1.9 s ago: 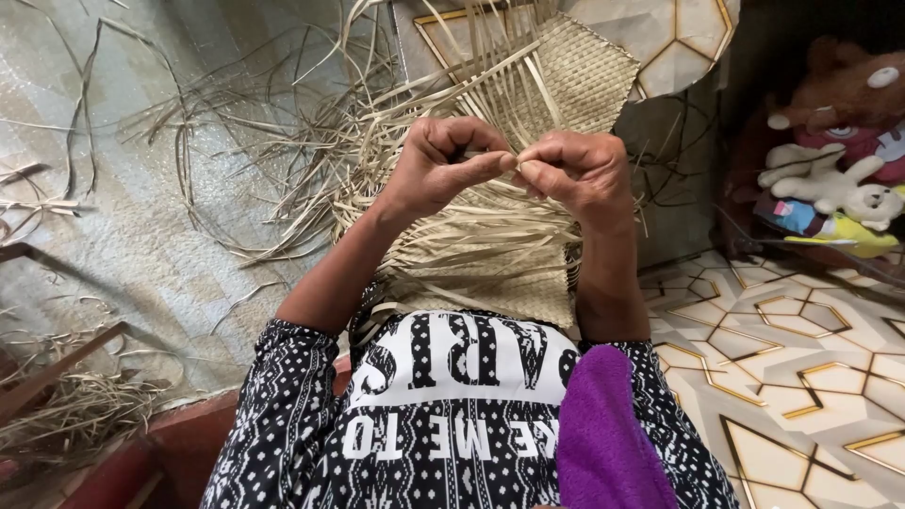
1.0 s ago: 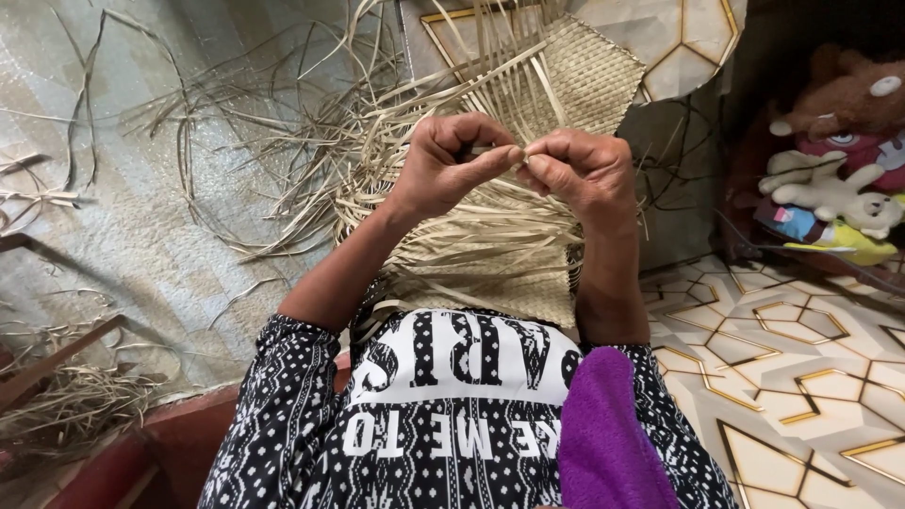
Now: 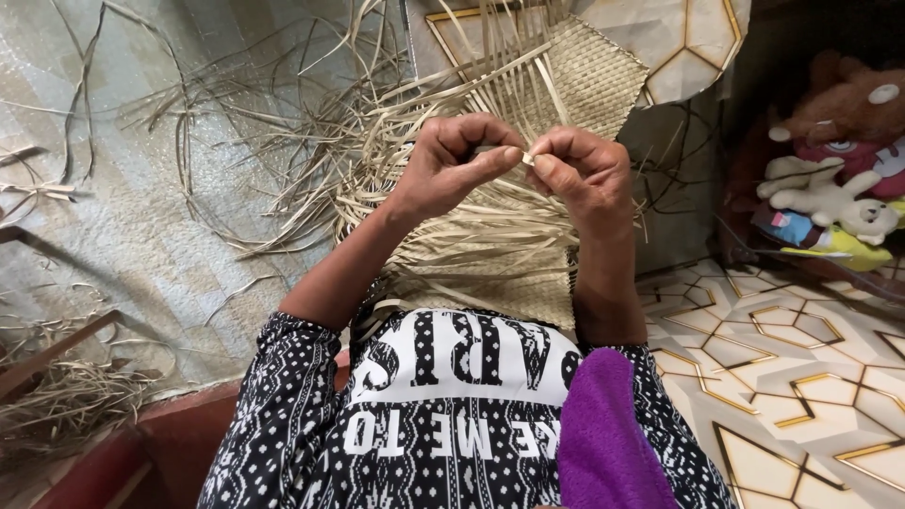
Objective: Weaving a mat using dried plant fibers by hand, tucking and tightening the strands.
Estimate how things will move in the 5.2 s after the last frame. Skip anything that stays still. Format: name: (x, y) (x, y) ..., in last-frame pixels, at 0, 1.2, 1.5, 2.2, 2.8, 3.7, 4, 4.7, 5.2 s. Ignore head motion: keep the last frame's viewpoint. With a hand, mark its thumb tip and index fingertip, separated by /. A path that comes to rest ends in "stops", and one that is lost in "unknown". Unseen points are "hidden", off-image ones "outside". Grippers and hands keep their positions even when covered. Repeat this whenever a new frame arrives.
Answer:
partly woven straw mat: (502, 202) (502, 202) (502, 202) (502, 202) (502, 202) (502, 202) (502, 202) (494, 185) (496, 185)
left hand: (517, 159)/(519, 158) (523, 172)/(521, 165) (518, 181)/(519, 174) (515, 172)/(513, 165) (508, 138)/(514, 149) (498, 152)/(522, 145) (243, 12)/outside (484, 74)/(476, 74) (471, 79)/(473, 86)
right hand: (538, 161)/(530, 158) (540, 167)/(533, 176) (535, 181)/(538, 189) (530, 177)/(530, 180) (523, 137)/(529, 133) (547, 120)/(543, 120) (555, 81)/(554, 68) (486, 31)/(479, 22) (477, 39)/(480, 35)

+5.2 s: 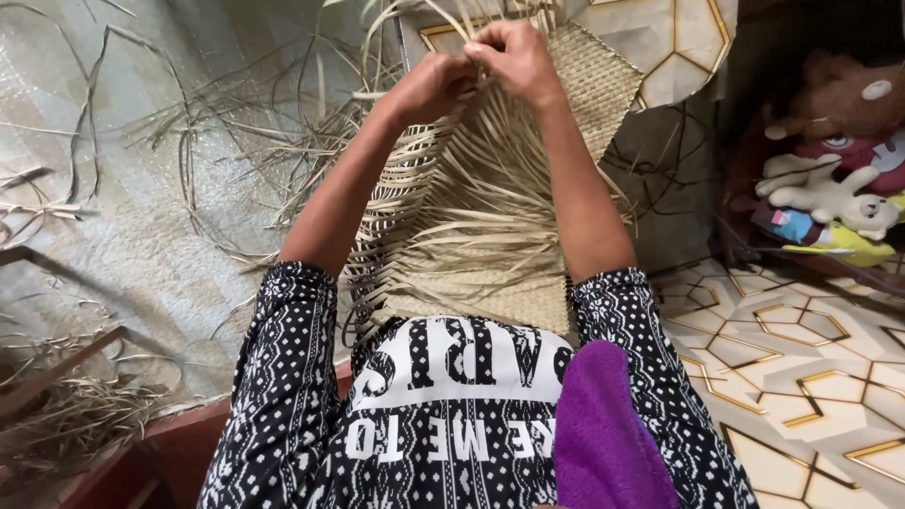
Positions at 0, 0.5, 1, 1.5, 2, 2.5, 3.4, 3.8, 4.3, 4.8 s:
left hand: (466, 91)/(468, 98) (482, 88)/(474, 97) (473, 81)/(477, 91) (475, 78)/(474, 95) (484, 77)/(474, 96) (478, 77)/(476, 89) (486, 70)/(486, 81) (493, 66)/(490, 81) (491, 65)/(504, 61) (494, 61)/(490, 71)
right hand: (470, 53)/(473, 49) (487, 112)/(488, 99) (487, 102)/(491, 101) (492, 27)/(498, 24) (488, 100)/(499, 99) (497, 90)/(497, 96) (498, 83)/(501, 83) (497, 83)/(503, 94) (504, 55)/(509, 51) (495, 75)/(501, 64)

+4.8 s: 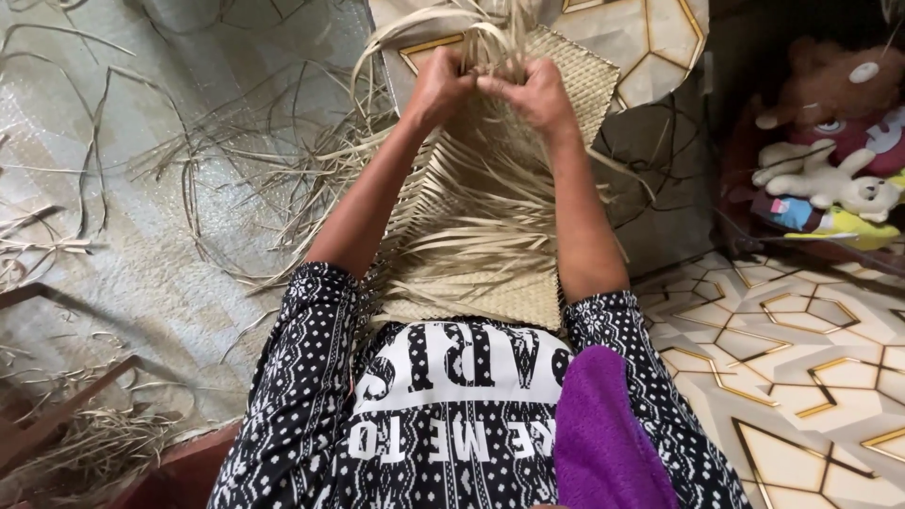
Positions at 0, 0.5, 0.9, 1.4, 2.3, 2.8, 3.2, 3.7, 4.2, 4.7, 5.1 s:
left hand: (481, 73)/(478, 83) (478, 82)/(484, 85) (484, 79)/(481, 95) (482, 81)/(484, 90) (493, 79)/(496, 87) (482, 72)/(495, 76) (496, 69)/(497, 76) (494, 64)/(509, 62) (498, 70)/(502, 78) (508, 64)/(508, 64) (502, 67)/(502, 63)
right hand: (480, 86)/(485, 76) (495, 94)/(501, 94) (493, 44)/(490, 33) (492, 63)/(498, 57) (499, 53)/(497, 52) (498, 74)/(510, 59) (516, 83)/(529, 87) (508, 68)/(523, 91) (513, 45)/(514, 34) (516, 81)/(525, 61) (527, 83)/(538, 93)

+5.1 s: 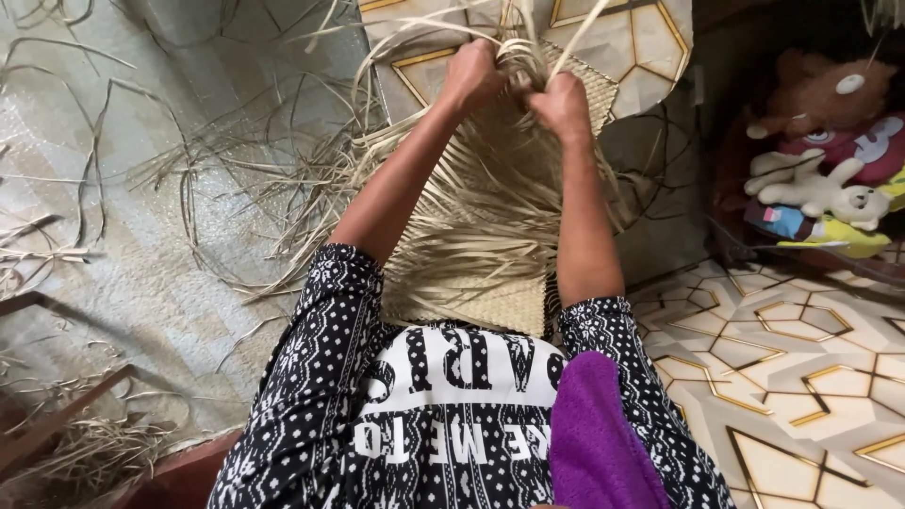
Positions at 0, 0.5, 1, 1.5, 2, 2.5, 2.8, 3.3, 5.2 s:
left hand: (499, 75)/(499, 71) (496, 75)/(502, 67) (490, 74)/(495, 61) (499, 67)/(501, 74) (512, 76)/(504, 53) (506, 81)/(513, 49) (508, 76)/(514, 47) (512, 68)/(513, 54) (523, 116)/(538, 82)
right hand: (523, 90)/(534, 100) (521, 66)/(517, 64) (528, 68)/(520, 44) (514, 92)/(528, 87) (535, 94)/(530, 85) (535, 70)/(537, 49) (532, 71)/(536, 36) (536, 93)/(570, 56) (535, 151)/(563, 133)

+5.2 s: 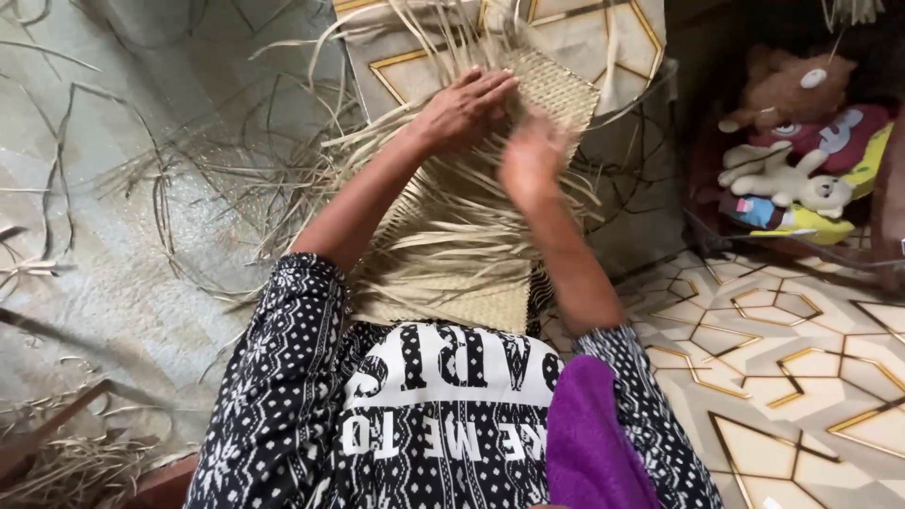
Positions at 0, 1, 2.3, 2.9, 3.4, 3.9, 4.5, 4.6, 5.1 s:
left hand: (502, 110)/(515, 77) (494, 137)/(504, 101) (490, 150)/(497, 118) (484, 142)/(486, 123) (482, 125)/(483, 116) (488, 131)/(491, 106) (436, 102)/(444, 97) (423, 93)/(423, 101) (421, 112)/(430, 122)
right hand: (514, 145)/(541, 127) (530, 315)/(512, 286) (503, 90)/(498, 87) (498, 82)/(496, 83) (499, 96)/(498, 83) (537, 15)/(507, 30) (496, 78)/(502, 73) (495, 79)/(504, 75) (462, 85)/(492, 61)

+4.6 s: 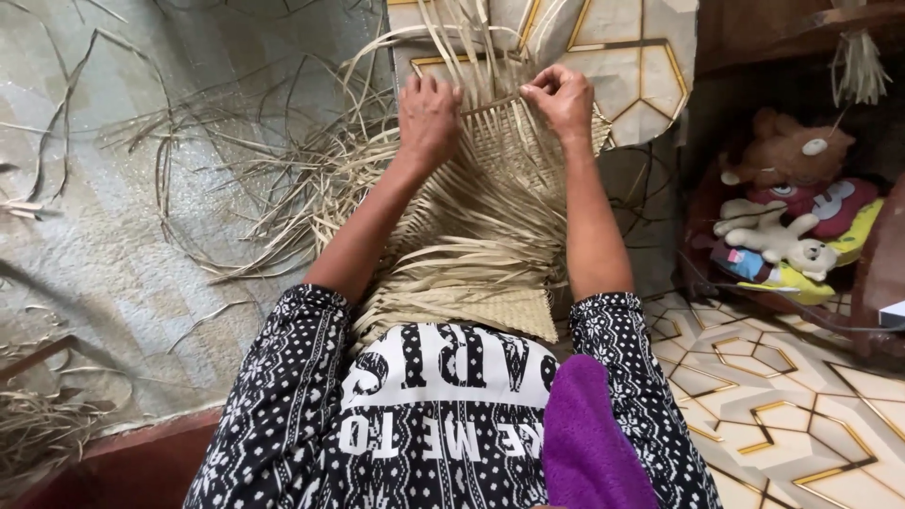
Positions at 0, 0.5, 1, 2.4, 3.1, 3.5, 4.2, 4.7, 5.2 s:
left hand: (456, 91)/(454, 98) (447, 110)/(455, 121) (445, 115)/(459, 118) (467, 106)/(467, 114) (467, 109)/(468, 114) (476, 99)/(474, 109) (477, 103)/(475, 115) (483, 100)/(483, 110) (487, 104)/(485, 113)
right hand: (524, 90)/(533, 88) (492, 91)/(525, 73) (459, 91)/(461, 87) (475, 116)/(474, 120) (470, 97)/(475, 88) (488, 105)/(497, 116) (496, 67)/(494, 64) (488, 115)/(497, 118) (501, 101)/(502, 107)

